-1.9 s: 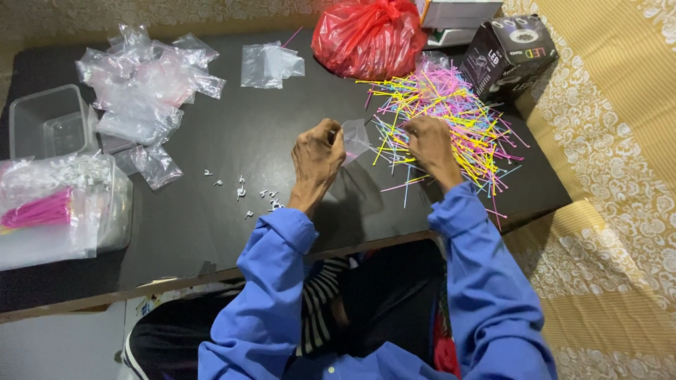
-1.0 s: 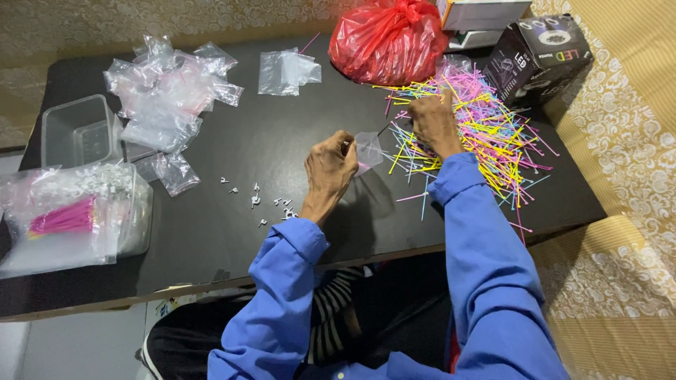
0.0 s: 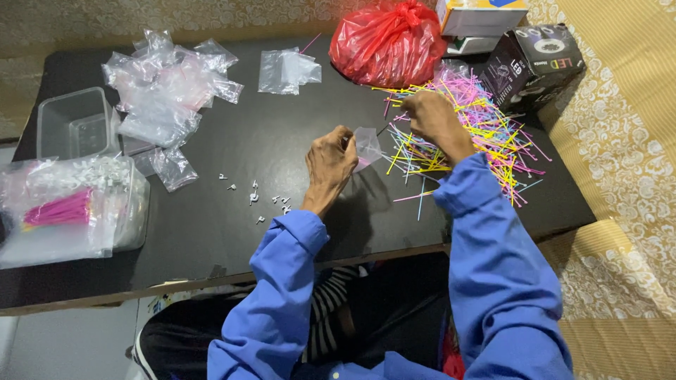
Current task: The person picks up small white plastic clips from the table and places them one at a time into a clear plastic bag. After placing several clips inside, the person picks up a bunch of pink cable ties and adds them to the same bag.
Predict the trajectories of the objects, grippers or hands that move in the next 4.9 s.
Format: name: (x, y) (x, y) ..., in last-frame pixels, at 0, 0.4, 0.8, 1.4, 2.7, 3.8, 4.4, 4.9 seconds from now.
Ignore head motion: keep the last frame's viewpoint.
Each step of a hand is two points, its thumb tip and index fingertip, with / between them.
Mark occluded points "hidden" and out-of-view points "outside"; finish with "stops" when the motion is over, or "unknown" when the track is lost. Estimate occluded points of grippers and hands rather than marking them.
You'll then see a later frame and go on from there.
right hand: (411, 114)/(402, 110) (403, 123)/(401, 115) (397, 117)/(399, 109) (406, 108)/(406, 102) (406, 124)/(405, 123) (398, 121)/(383, 103) (400, 127)/(399, 123) (385, 112)/(385, 109)

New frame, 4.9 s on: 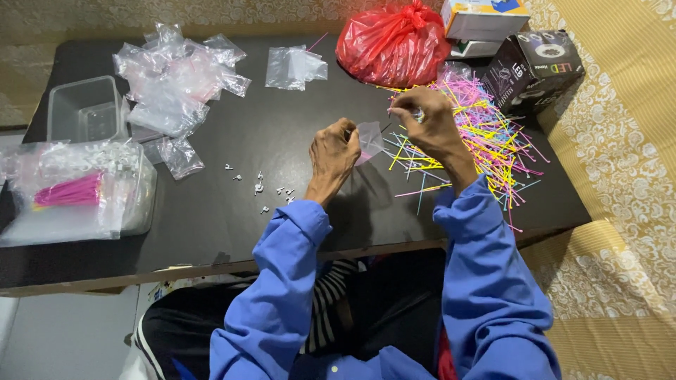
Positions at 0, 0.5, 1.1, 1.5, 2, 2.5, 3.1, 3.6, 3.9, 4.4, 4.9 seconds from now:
small clear plastic bag: (369, 141) (366, 137) (367, 136) (374, 146) (375, 151) stops
left hand: (355, 132)/(355, 131) (355, 120)/(358, 118) (359, 117)/(363, 114) (365, 133)/(369, 131) (365, 138)/(368, 138) stops
right hand: (390, 111)/(391, 107) (400, 113)/(395, 102) (411, 124)/(409, 117) (443, 180)/(433, 167) (441, 164)/(440, 156) (456, 148)/(449, 134) (425, 178)/(426, 164) (425, 174)/(427, 157) (436, 158)/(434, 149) (442, 143)/(437, 139) (441, 143)/(442, 134)

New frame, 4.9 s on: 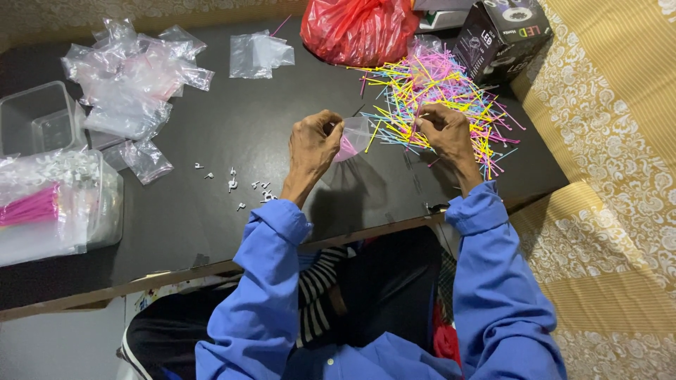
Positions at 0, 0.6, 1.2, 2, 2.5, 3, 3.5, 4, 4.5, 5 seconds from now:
pink cable tie: (413, 127) (408, 124) (407, 97) hidden hidden hidden hidden hidden hidden hidden
pink cable tie: hidden hidden hidden hidden hidden hidden hidden (422, 127) (428, 112) (402, 94)
right hand: (415, 122)/(415, 113) (410, 117)/(412, 110) (409, 99)/(411, 101) (449, 119)/(449, 112) (441, 116)/(438, 112) (425, 132)/(425, 125) (421, 130)/(418, 129) (424, 145)/(422, 142) (424, 121)/(424, 114) (394, 104)/(400, 98)

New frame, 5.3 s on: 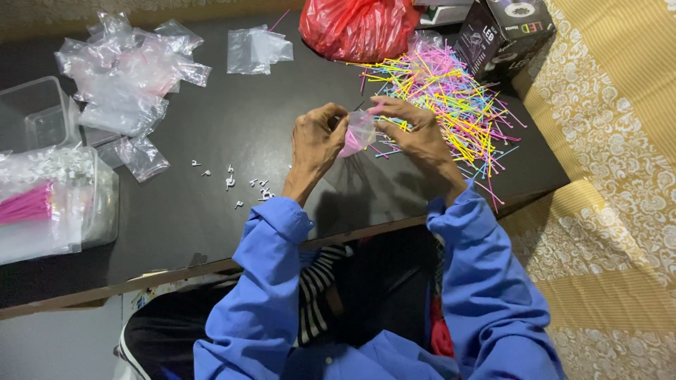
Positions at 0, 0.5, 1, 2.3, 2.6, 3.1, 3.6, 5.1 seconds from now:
right hand: (376, 126)/(368, 112) (400, 121)/(397, 114) (412, 155)/(415, 149) (430, 151)/(431, 148) (436, 134)/(437, 128) (404, 110)/(402, 104) (400, 106)/(392, 102) (432, 109)/(429, 103)

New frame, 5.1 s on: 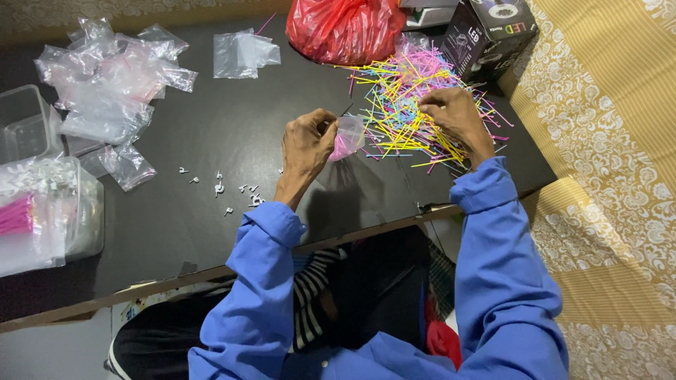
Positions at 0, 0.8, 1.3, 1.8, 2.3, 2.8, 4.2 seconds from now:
small clear plastic bag: (346, 137) (341, 136) (342, 133) (335, 135) (323, 133) (309, 100) (291, 125)
pink cable tie: hidden (395, 113) (398, 88) hidden hidden hidden hidden
left hand: (336, 123)/(339, 121) (328, 122)/(331, 121) (330, 117)/(333, 116) (326, 114)/(330, 111) (318, 110)/(319, 103) (285, 119)/(283, 115) (285, 120)/(276, 118)
right hand: (421, 109)/(418, 104) (398, 124)/(395, 118) (398, 87)/(404, 83) (350, 112)/(342, 95) (316, 146)/(312, 137) (308, 115)/(308, 106) (302, 107)/(310, 108)

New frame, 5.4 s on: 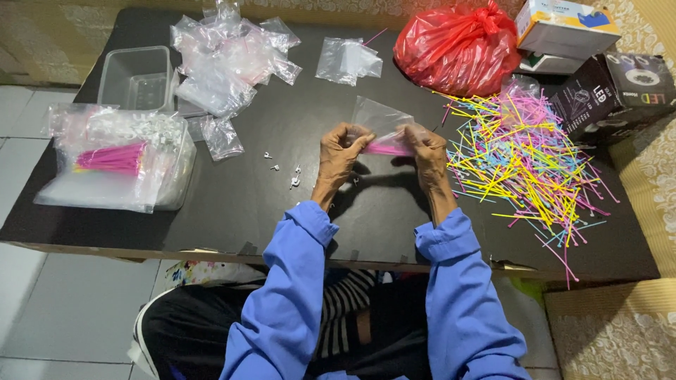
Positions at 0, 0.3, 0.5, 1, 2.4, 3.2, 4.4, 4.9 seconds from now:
small clear plastic bag: (382, 129) (384, 132) (385, 133) (381, 134) (389, 120) (391, 133) (382, 144) (369, 143)
left hand: (375, 134)/(368, 132) (378, 137)/(372, 133) (372, 131)/(369, 130) (361, 126)/(359, 126) (363, 127)/(360, 125) (373, 133)/(371, 129) (370, 128)/(366, 126) (348, 121)/(350, 123)
right hand: (399, 127)/(395, 131) (412, 129)/(407, 126) (411, 122)/(407, 125) (386, 142)/(394, 123) (390, 140)/(390, 137) (399, 133)/(401, 129) (386, 153)/(388, 145) (387, 151)/(386, 141)

